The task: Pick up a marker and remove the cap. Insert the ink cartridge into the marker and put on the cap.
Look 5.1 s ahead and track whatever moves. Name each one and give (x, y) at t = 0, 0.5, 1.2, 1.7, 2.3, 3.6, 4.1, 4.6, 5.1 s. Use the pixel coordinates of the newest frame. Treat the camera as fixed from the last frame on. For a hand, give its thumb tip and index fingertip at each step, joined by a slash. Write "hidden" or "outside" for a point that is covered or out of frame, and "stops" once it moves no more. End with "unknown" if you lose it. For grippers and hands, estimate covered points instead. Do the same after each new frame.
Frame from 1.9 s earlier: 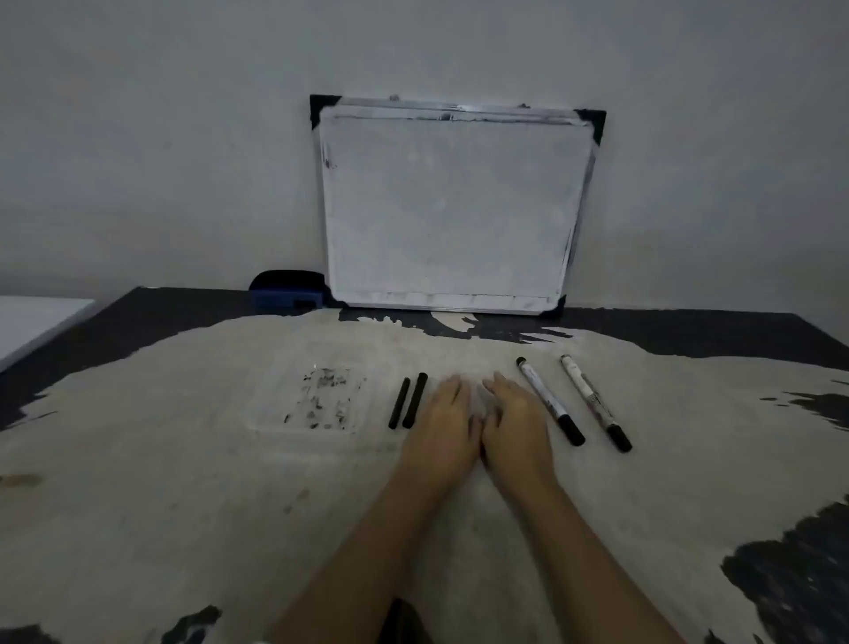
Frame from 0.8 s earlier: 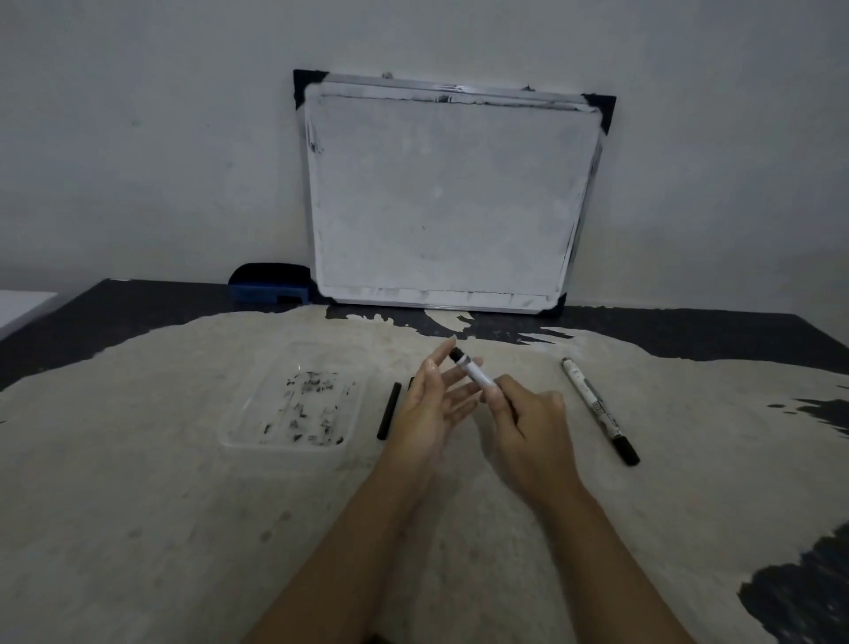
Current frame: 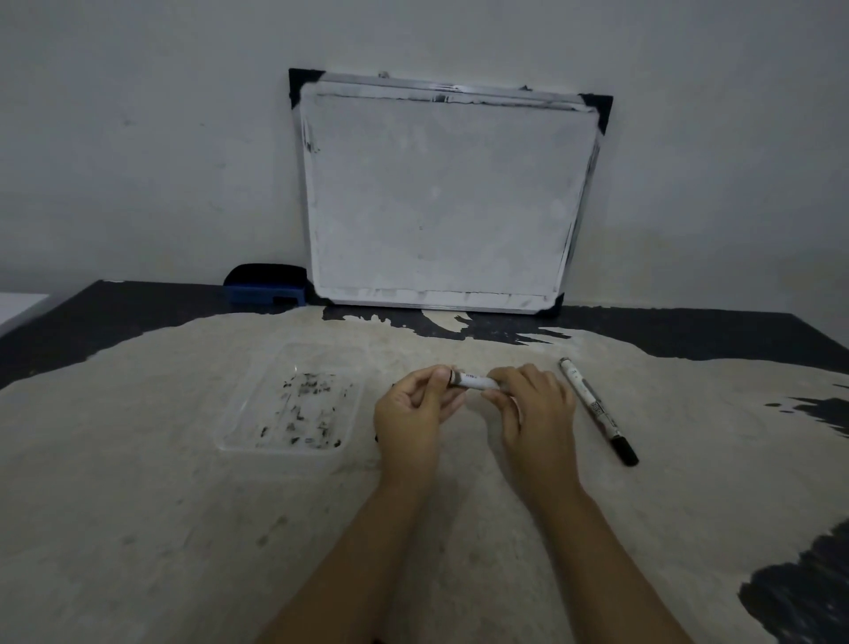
white marker with black ends: (496, 385) (535, 384) (526, 374) (555, 356) (549, 364) (568, 370) (558, 370) (544, 352) (490, 349)
small black end cap: (450, 378) (470, 389) (515, 455) stops
thin black ink cartridge: hidden hidden hidden hidden (473, 383) (435, 324) (310, 389) (312, 411) (312, 411)
left hand: (443, 371)/(453, 368) (479, 385)/(481, 377) (484, 394)/(490, 387) (471, 384)/(478, 366) (458, 385)/(460, 362) (443, 321)/(439, 314) (312, 389)/(295, 388) (472, 325)/(467, 324) (471, 337)/(479, 331)
right hand: (492, 384)/(486, 382) (516, 387)/(519, 384) (513, 380)/(503, 357) (523, 360)/(520, 367) (519, 367)/(517, 383) (550, 361)/(535, 363) (539, 362)/(527, 365) (522, 345)/(516, 344) (480, 350)/(466, 344)

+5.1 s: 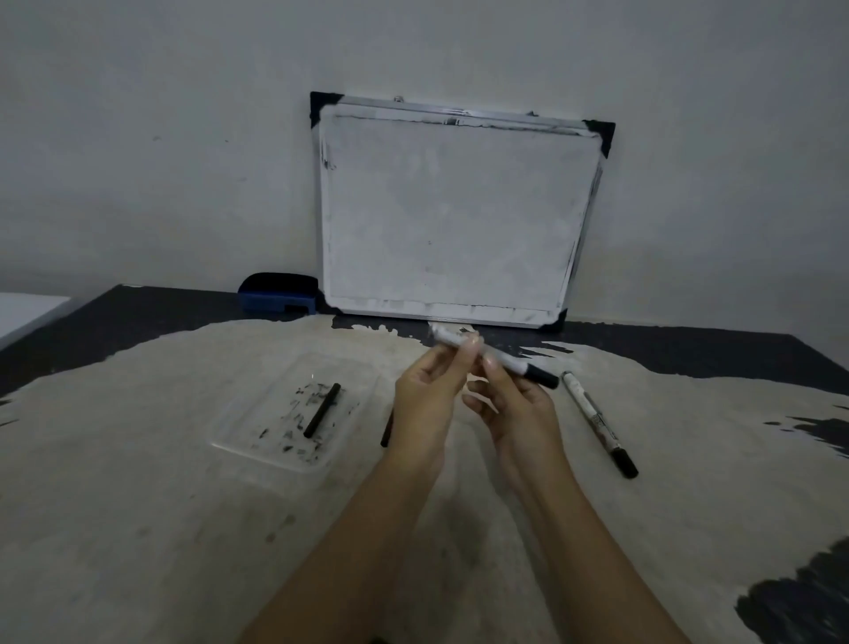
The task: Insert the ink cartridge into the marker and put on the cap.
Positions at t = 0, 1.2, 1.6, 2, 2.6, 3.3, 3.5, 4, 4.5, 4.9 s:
white marker with black ends: (495, 357) (366, 321) (370, 324) (368, 322) (371, 293) (424, 309) (432, 313) (434, 330) (452, 409) (450, 419)
small black end cap: (518, 459) (518, 459) (518, 459) (518, 459) (518, 459) (518, 459) (518, 459) (518, 459) (523, 462) (510, 397)
thin black ink cartridge: (387, 429) (393, 410) (388, 415) (388, 419) (469, 325) (510, 311) (508, 306) hidden hidden hidden
left hand: (476, 346)/(484, 340) (370, 302)/(373, 295) (376, 304)/(379, 298) (374, 301)/(377, 293) (384, 279)/(390, 264) (451, 315)/(461, 285) (464, 318)/(470, 290) (469, 320)/(471, 290) (475, 378)/(477, 380) (475, 390)/(476, 397)
right hand: (485, 359)/(471, 353) (375, 442)/(379, 444) (376, 441)/(384, 443) (376, 432)/(403, 426) (482, 340)/(482, 348) (533, 309)/(528, 309) (521, 296)/(512, 290) (500, 305)/(495, 284) (523, 455)/(507, 437) (501, 410)/(493, 395)

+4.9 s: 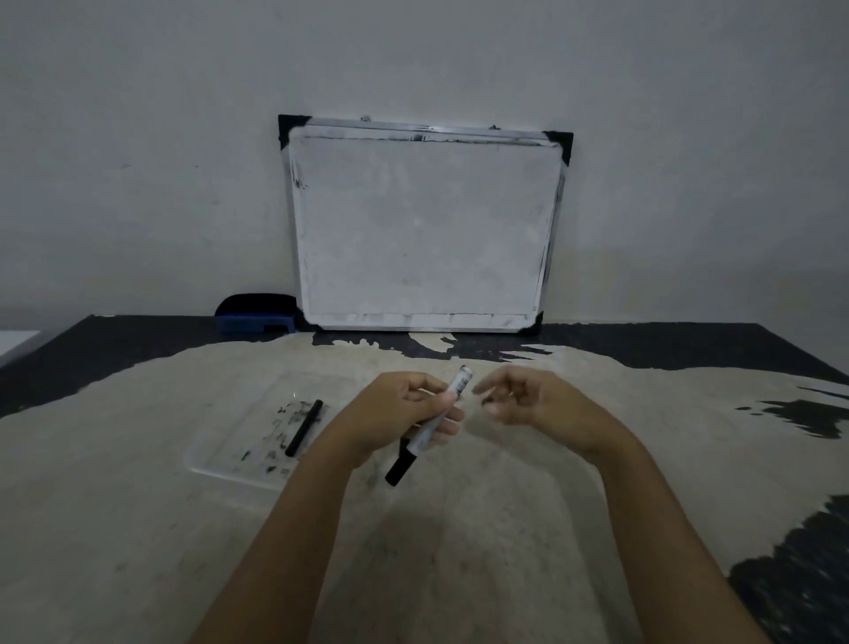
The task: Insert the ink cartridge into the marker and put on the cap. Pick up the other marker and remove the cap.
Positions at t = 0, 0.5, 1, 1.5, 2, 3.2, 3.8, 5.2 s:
white marker with black ends: (430, 425) (439, 423) (426, 414) (410, 365) (484, 371) (541, 433) stops
smudged white marker: (563, 416) (563, 416) (563, 416) (563, 416) hidden (568, 405) (500, 379) (522, 376)
small black end cap: (488, 400) (484, 356) (472, 346) (400, 304) (483, 315) (521, 379) hidden hidden
white end cap with black tip: (544, 377) (544, 377) (544, 377) (544, 377) hidden (546, 377) (452, 334) (465, 408)
left hand: (455, 396)/(457, 403) (464, 392)/(473, 395) (459, 380)/(467, 385) (418, 334)/(433, 343) (449, 372)/(446, 362) (497, 437)/(494, 403) (433, 358)/(449, 353) (467, 408)/(465, 399)
right hand: (482, 413)/(474, 400) (486, 344)/(487, 347) (474, 346)/(470, 347) (436, 378)/(433, 366) (480, 387)/(491, 389) (571, 398)/(577, 400) (492, 371)/(478, 372) (503, 372)/(509, 380)

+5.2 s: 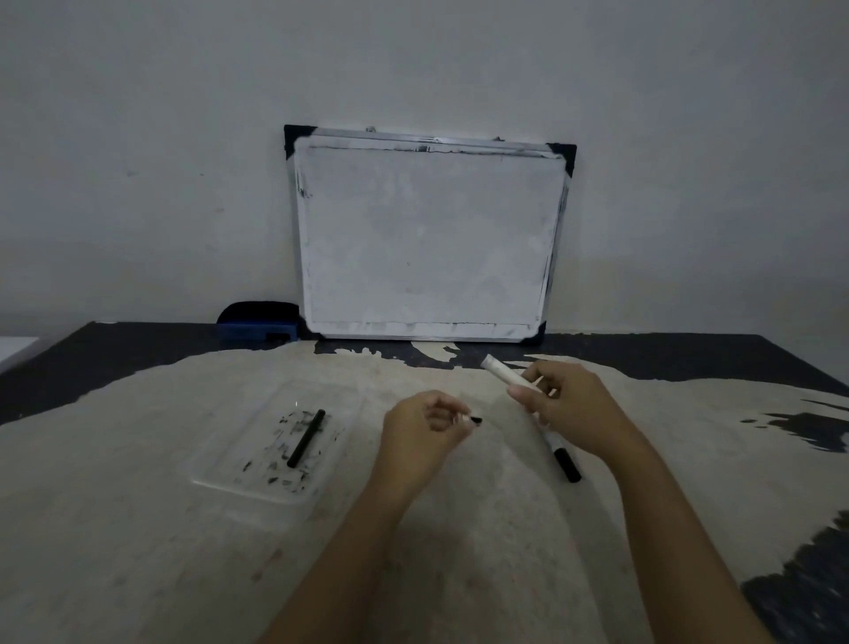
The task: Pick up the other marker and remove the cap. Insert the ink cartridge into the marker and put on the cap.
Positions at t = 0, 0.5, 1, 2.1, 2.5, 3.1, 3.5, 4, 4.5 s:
smudged white marker: (528, 388) (518, 402) (513, 350) (487, 360) (512, 315) (523, 325) (499, 362) (493, 397) (526, 375)
white end cap with black tip: (470, 420) (465, 447) (502, 485) stops
left hand: (471, 419)/(469, 410) (468, 443)/(470, 427) (461, 401)/(488, 409) (446, 400)/(459, 400) (445, 393)/(466, 401) (438, 397)/(462, 407) (435, 397)/(456, 406) (417, 387)/(434, 382) (424, 393)/(437, 389)
right hand: (508, 383)/(514, 391) (490, 401)/(496, 402) (517, 363)/(493, 365) (511, 371)/(513, 325) (495, 319)/(498, 320) (504, 326)/(509, 328) (487, 354)/(491, 360) (490, 383)/(493, 387) (506, 377)/(511, 383)

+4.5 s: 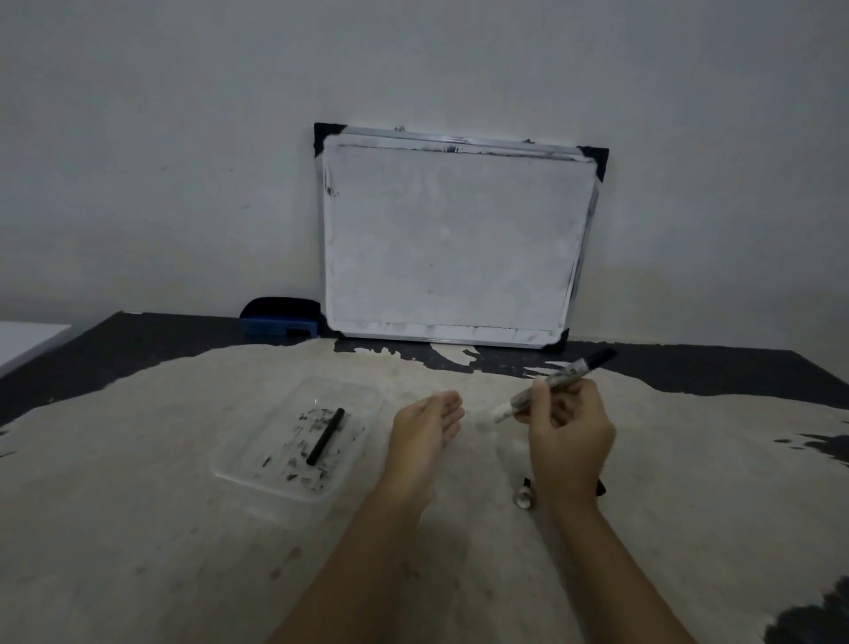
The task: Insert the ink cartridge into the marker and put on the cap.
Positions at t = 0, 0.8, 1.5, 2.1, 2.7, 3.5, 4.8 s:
smudged white marker: (553, 382) (545, 396) (561, 358) (553, 389) (549, 393) (520, 405) (537, 394)
thick black ink cartridge: hidden hidden hidden hidden hidden (472, 448) (481, 411)
left hand: (445, 397)/(458, 393) (469, 409)/(486, 414) (453, 391)/(480, 403) (474, 406)/(492, 409) (485, 407)/(490, 404) (433, 385)/(455, 384) (472, 411)/(477, 410)
right hand: (530, 384)/(535, 390) (541, 384)/(532, 397) (536, 354)/(540, 361) (554, 375)/(540, 388) (545, 378)/(533, 392) (512, 396)/(511, 408) (531, 382)/(518, 392)

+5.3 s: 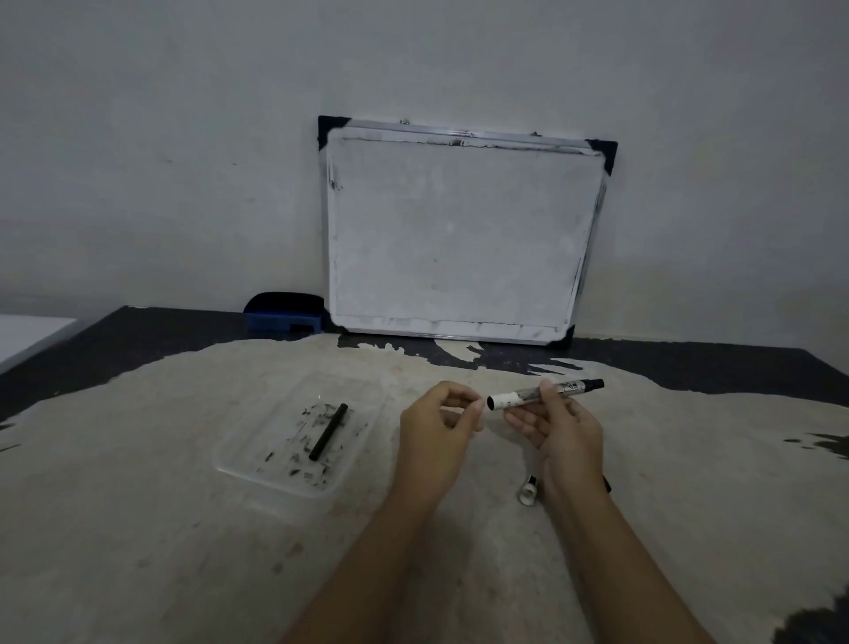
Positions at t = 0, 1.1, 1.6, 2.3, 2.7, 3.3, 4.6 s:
smudged white marker: (545, 393) (533, 390) (545, 390) (536, 379) (509, 376) (507, 392) (519, 397)
thick black ink cartridge: (491, 402) (485, 401) (490, 398) (469, 380) (433, 384) (436, 371) (332, 422)
left hand: (479, 403)/(484, 399) (480, 398)/(484, 395) (483, 395)/(485, 384) (503, 403)/(485, 365) (479, 387)/(476, 378) (477, 385)/(474, 370) (346, 409)/(335, 404)
right hand: (540, 380)/(527, 392) (529, 378)/(513, 388) (541, 378)/(526, 388) (534, 370)/(519, 377) (520, 367)/(529, 368) (489, 392)/(481, 368) (501, 399)/(503, 370)

